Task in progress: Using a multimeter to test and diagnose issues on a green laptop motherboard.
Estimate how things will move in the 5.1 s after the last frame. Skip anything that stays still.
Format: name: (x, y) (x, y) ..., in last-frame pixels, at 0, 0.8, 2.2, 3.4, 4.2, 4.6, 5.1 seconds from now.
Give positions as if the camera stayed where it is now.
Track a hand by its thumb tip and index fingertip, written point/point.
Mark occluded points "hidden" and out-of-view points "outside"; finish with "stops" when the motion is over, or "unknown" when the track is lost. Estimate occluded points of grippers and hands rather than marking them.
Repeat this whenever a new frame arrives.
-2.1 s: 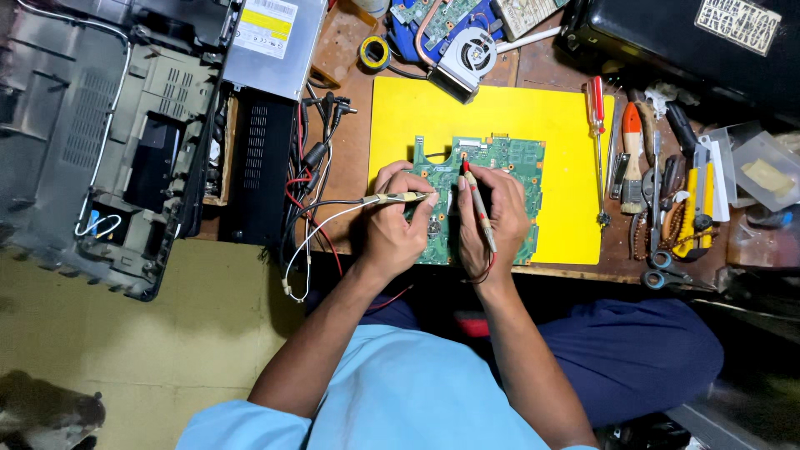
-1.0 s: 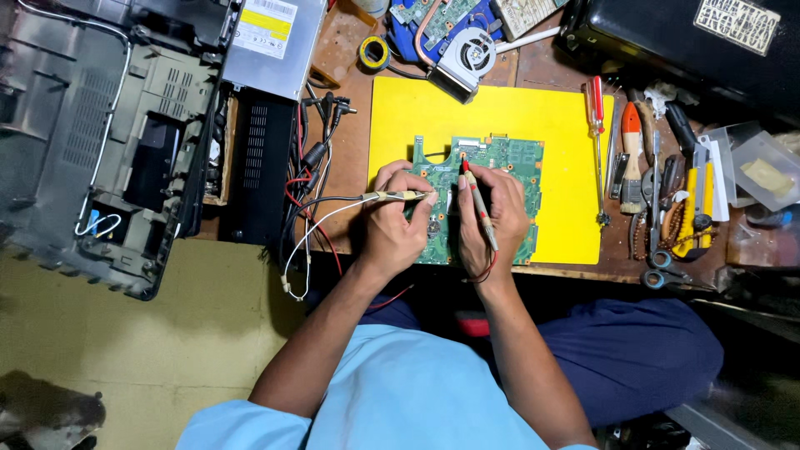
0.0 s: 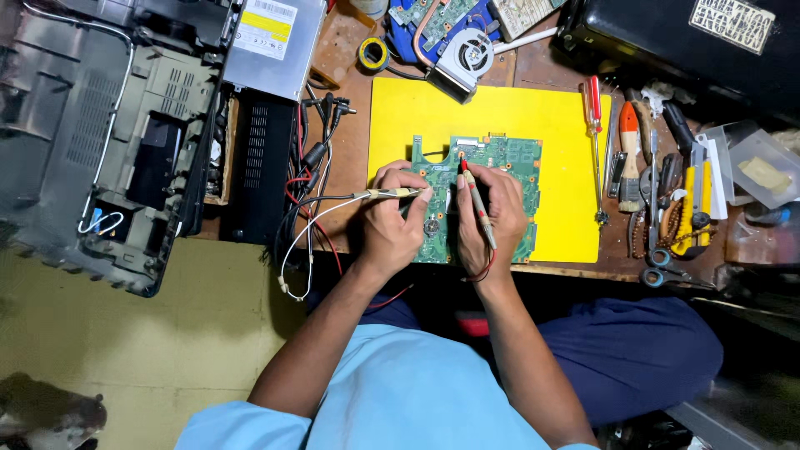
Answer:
red-tipped multimeter probe: (478, 202) (478, 202) (476, 230) (466, 231) stops
left hand: (427, 189)/(420, 190) (426, 187)/(420, 188) (411, 176)/(408, 177) stops
right hand: (463, 178)/(470, 166) (462, 177)/(469, 164) (453, 200)/(460, 198) (441, 203)/(447, 201) stops

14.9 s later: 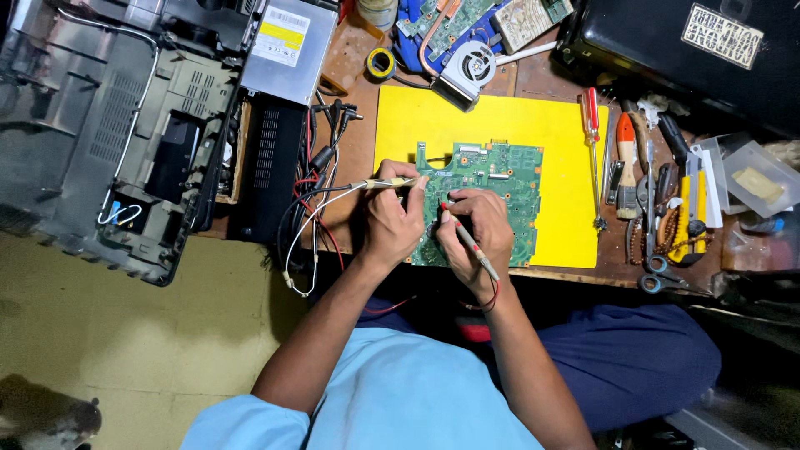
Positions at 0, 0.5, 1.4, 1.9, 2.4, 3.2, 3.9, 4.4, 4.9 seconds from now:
red-tipped multimeter probe: (470, 241) (469, 241) (471, 237) (472, 236) (473, 235) (472, 235) (471, 235) (508, 247) (495, 251)
taped multimeter probe with white wire: (389, 183) (388, 183) (388, 185) (389, 184) (389, 184) (389, 184) (390, 183) (385, 197) (383, 207)
right hand: (447, 211)/(451, 214) (447, 211)/(451, 212) (452, 207)/(456, 209) (452, 207)/(456, 209) (453, 206)/(457, 208) (453, 205)/(457, 207) (453, 205)/(457, 208) (492, 212)/(497, 211) (474, 219)/(480, 216)

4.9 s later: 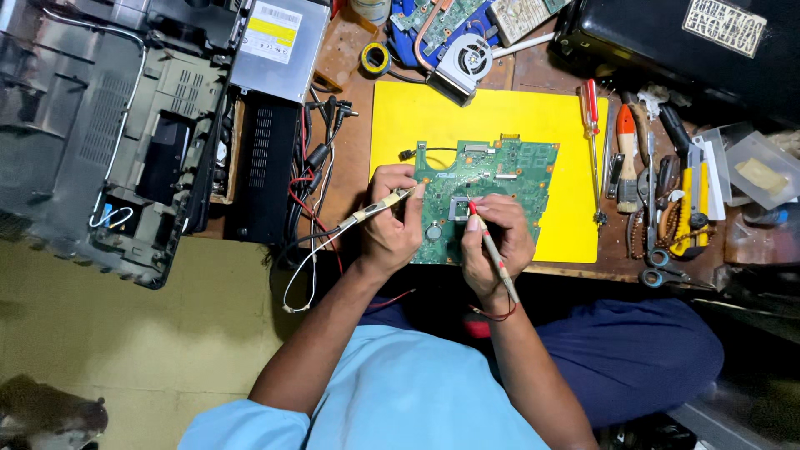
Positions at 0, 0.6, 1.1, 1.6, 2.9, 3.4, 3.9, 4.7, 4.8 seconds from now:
red-tipped multimeter probe: (492, 249) (475, 252) (475, 251) (469, 244) (472, 243) (464, 242) stops
right hand: (471, 216)/(477, 213) (452, 219)/(458, 216) (452, 218)/(458, 213) (450, 214)/(456, 208) (450, 212)/(456, 207) (438, 214)/(445, 205) stops

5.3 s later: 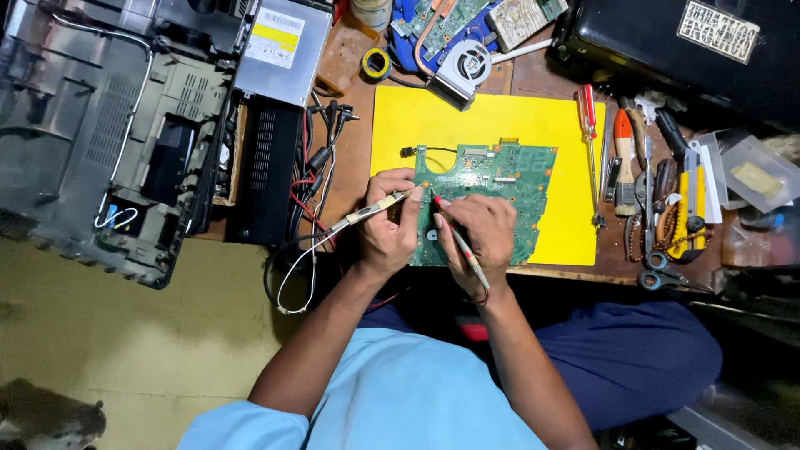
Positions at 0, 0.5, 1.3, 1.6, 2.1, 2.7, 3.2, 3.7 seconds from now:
red-tipped multimeter probe: (462, 244) (504, 251) (477, 266) (470, 263) (466, 260) (467, 256) (467, 264) (469, 264)
right hand: (438, 215)/(442, 206) (493, 218)/(499, 214) (454, 235)/(460, 230) (448, 236)/(453, 229) (439, 233)/(444, 225) (441, 232)/(447, 225) (439, 237)/(443, 232) (443, 237)/(446, 232)

